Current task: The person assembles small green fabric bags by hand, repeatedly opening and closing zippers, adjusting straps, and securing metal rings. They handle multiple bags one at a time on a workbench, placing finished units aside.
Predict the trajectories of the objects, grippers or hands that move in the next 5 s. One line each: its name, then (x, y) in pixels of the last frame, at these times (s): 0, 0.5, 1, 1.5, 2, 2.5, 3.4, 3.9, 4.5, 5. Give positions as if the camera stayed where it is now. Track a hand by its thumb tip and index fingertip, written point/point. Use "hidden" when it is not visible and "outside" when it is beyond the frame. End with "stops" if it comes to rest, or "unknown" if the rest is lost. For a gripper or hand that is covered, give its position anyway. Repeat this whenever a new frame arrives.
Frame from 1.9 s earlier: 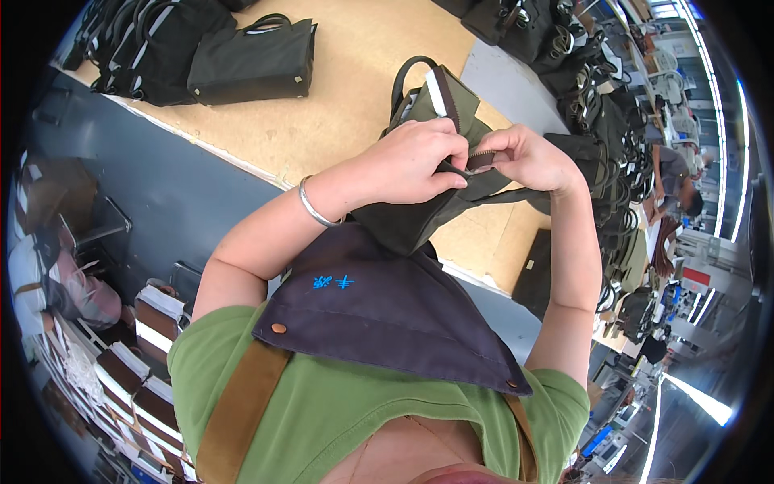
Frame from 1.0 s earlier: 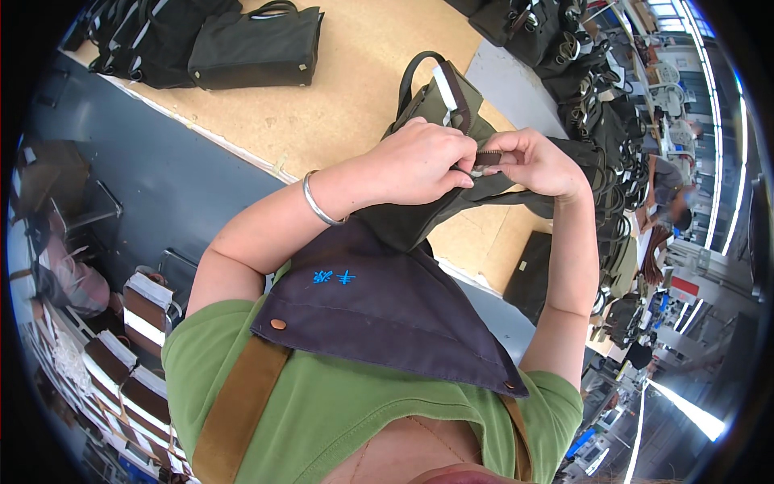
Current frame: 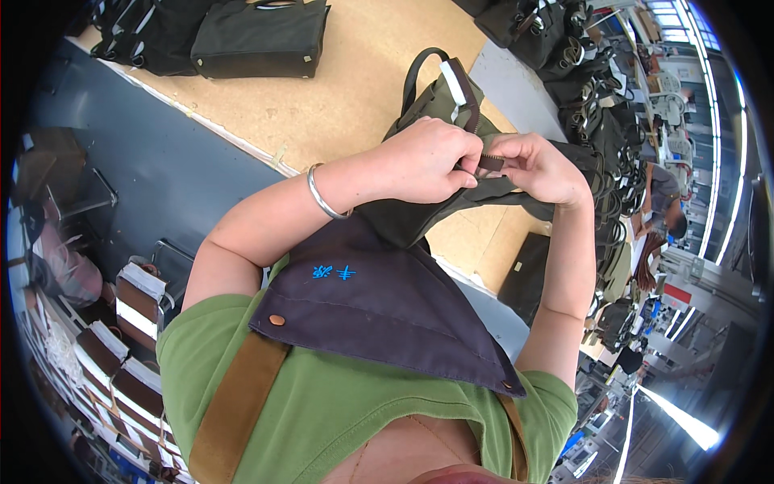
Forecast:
left hand: (468, 183)/(457, 173) (468, 183)/(457, 175) (467, 181)/(455, 173) (462, 186)/(452, 173) (457, 180)/(462, 156) (474, 143)/(469, 140) (485, 137)/(480, 141) (486, 142)/(480, 145) (482, 147)/(477, 147) (472, 170)/(471, 159)
right hand: (497, 177)/(478, 169) (494, 179)/(479, 173) (487, 187)/(479, 178) (481, 185)/(477, 179) (478, 178)/(485, 158) (491, 164)/(502, 152) (493, 157)/(501, 157) (492, 159)/(501, 157) (491, 160)/(500, 152) (499, 161)/(516, 146)

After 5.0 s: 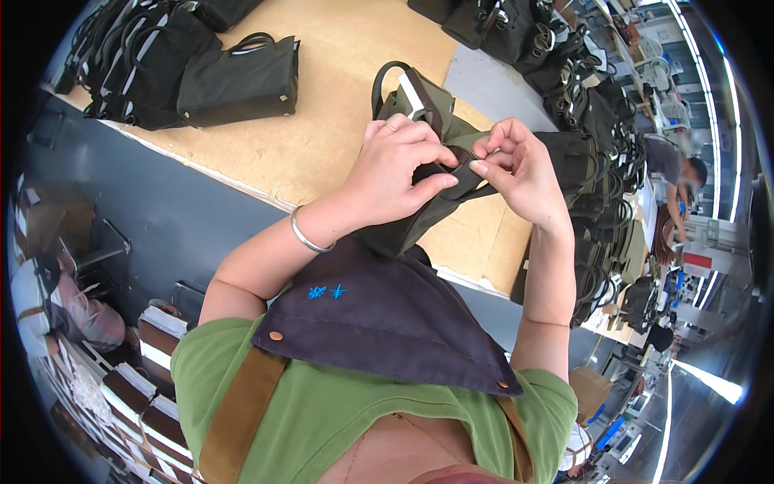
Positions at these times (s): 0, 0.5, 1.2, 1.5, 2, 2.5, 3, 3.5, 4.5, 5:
dark green fabric handbag: (423, 173) (413, 173) (412, 170) (432, 162) (429, 146) (426, 142) (419, 139) (435, 183) stops
left hand: (447, 179)/(445, 169) (444, 151)/(438, 141) (416, 127)/(411, 117) (392, 158)/(381, 141) (413, 166)/(417, 170) (413, 160)/(414, 145) (373, 194)/(384, 193) (424, 176)/(426, 156) (420, 178)/(418, 155) (423, 162)/(419, 149)
right hand: (474, 165)/(487, 146) (461, 169)/(471, 149) (452, 185)/(459, 146) (482, 190)/(486, 148) (473, 194)/(468, 185) (418, 201)/(422, 193) (408, 184)/(405, 180) (452, 186)/(444, 176) (442, 189)/(436, 186) (458, 164)/(461, 147)

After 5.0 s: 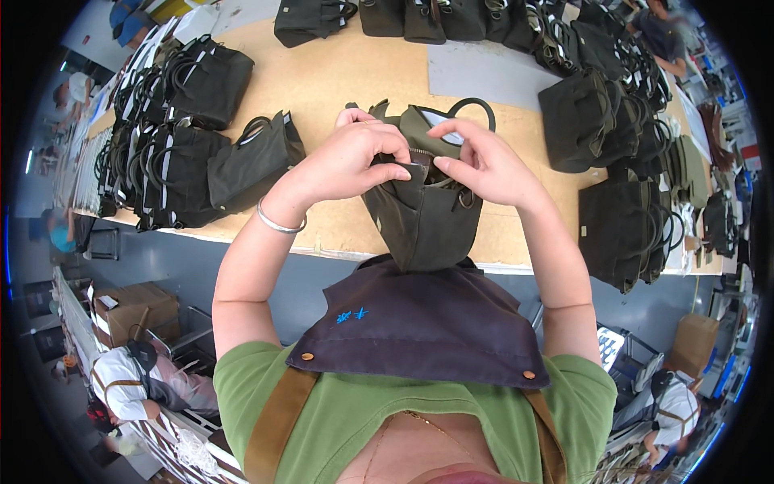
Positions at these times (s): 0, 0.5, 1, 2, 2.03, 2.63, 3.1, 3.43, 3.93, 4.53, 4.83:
left hand: (404, 180)/(396, 171) (409, 168)/(399, 161) (413, 164)/(400, 162) (400, 171)/(401, 166) (401, 173)/(403, 166) (411, 180)/(411, 171) (414, 185)/(415, 177) (409, 181)/(412, 175) (408, 175)/(410, 167) (423, 173)/(419, 165) (422, 172)/(417, 167)
right hand: (438, 167)/(438, 149) (432, 161)/(431, 159) (430, 161)/(427, 159) (418, 198)/(423, 187) (420, 200)/(425, 189) (421, 205)/(427, 199) (425, 205)/(434, 205) (428, 198)/(428, 196) (438, 177)/(435, 173) (437, 164)/(432, 172) (436, 164)/(436, 174)

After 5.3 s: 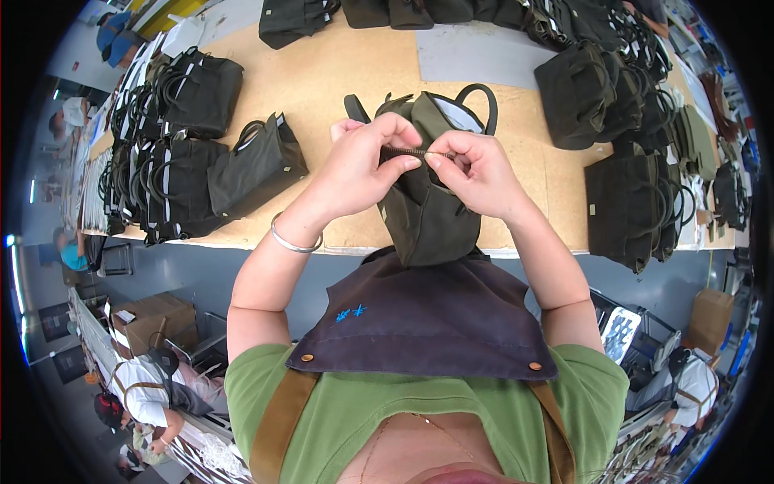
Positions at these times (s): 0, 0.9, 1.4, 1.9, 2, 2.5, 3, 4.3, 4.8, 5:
left hand: (411, 165)/(412, 151) (411, 178)/(404, 168) (414, 179)/(407, 170) (410, 187)/(406, 178) (403, 187)/(400, 174) (411, 194)/(420, 176) (417, 190)/(415, 177) (405, 171)/(404, 166) (410, 179)/(408, 176) (409, 178)/(405, 174)
right hand: (429, 163)/(432, 164) (431, 187)/(431, 181) (428, 192)/(435, 187) (458, 210)/(462, 175) (460, 217)/(461, 180) (455, 191)/(449, 180) (452, 173)/(445, 168) (454, 170)/(446, 167) (440, 174)/(436, 171) (440, 173)/(441, 171)

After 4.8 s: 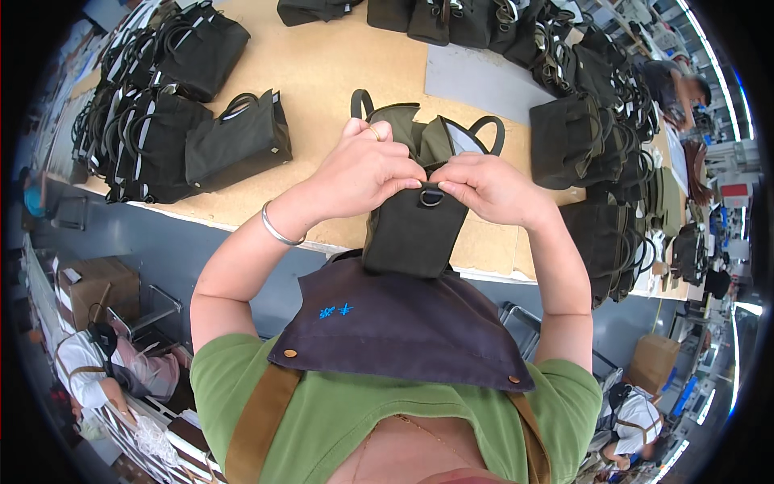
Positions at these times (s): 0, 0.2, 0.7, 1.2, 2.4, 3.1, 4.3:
dark green fabric handbag: (421, 189) (421, 191) (436, 186) (436, 159) (425, 171) (423, 171) (416, 192)
left hand: (413, 187)/(412, 185) (411, 186)/(409, 182) (411, 217)/(416, 211) (390, 188)/(378, 152) (378, 193)/(375, 177) (410, 234)/(415, 228) (429, 196)/(427, 191)
right hand: (443, 189)/(438, 185) (443, 188)/(442, 187) (471, 218)/(464, 213) (480, 177)/(492, 165) (433, 218)/(425, 206) (441, 209)/(431, 210) (450, 180)/(440, 172)

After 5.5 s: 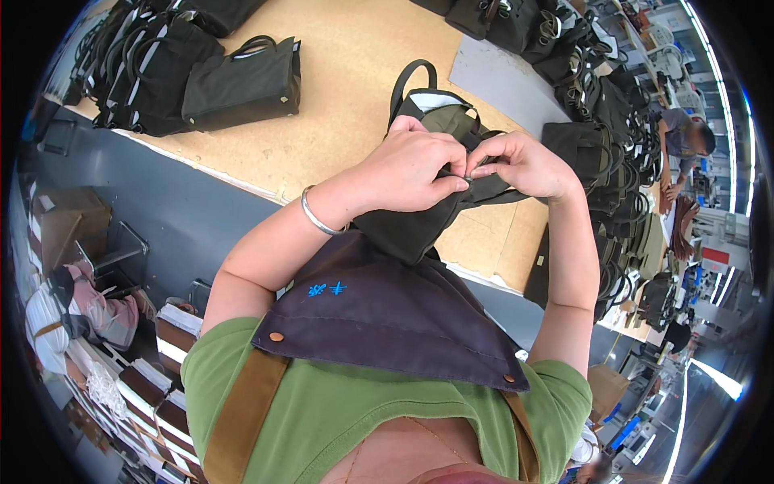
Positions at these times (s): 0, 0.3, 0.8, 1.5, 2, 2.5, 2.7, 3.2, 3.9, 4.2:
left hand: (458, 187)/(447, 180) (458, 186)/(447, 181) (458, 187)/(446, 184) (456, 189)/(443, 185) (456, 187)/(442, 182) (453, 194)/(442, 179) (460, 199)/(451, 185) (457, 188)/(451, 184) (462, 169)/(453, 167) (462, 168)/(450, 167)
right hand: (479, 174)/(464, 172) (482, 176)/(466, 174) (483, 178)/(467, 177) (483, 177)/(469, 180) (475, 166)/(468, 179) (479, 195)/(472, 187) (481, 194)/(474, 185) (487, 177)/(478, 164) (476, 160)/(471, 154) (479, 163)/(472, 159)

